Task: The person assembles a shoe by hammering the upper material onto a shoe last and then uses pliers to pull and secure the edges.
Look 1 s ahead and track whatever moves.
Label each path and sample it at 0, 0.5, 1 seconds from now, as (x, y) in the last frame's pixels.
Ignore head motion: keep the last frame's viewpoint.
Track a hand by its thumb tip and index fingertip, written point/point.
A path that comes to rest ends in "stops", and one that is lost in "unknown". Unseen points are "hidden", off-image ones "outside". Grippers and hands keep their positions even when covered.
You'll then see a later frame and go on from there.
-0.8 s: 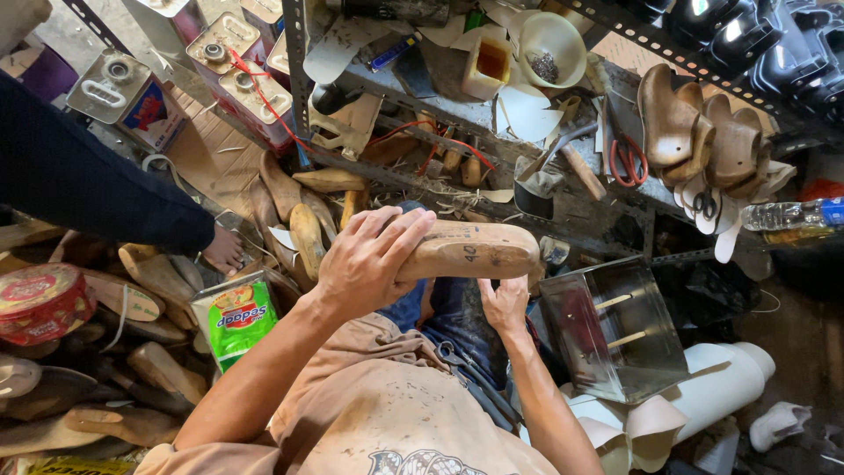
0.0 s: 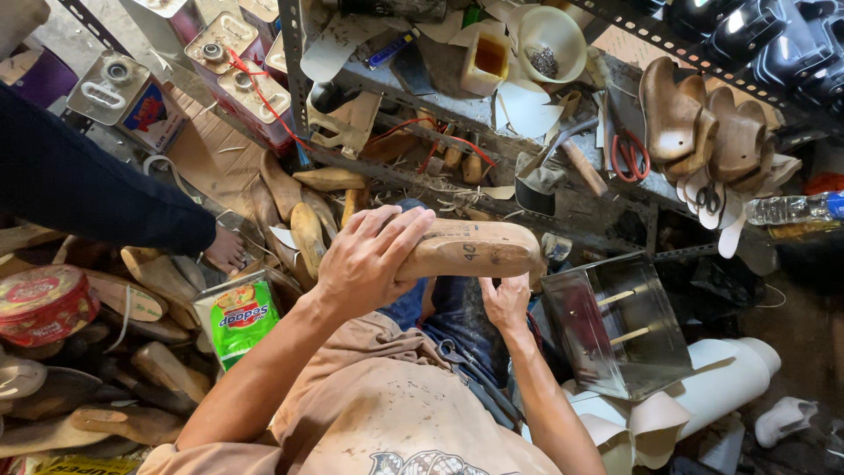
wooden shoe last marked 40: (455, 249) (457, 250) (442, 211)
left hand: (419, 272)/(434, 225) (419, 271)/(434, 223) (451, 283)/(434, 217)
right hand: (484, 278)/(496, 261) (483, 278)/(497, 261) (477, 290)/(474, 253)

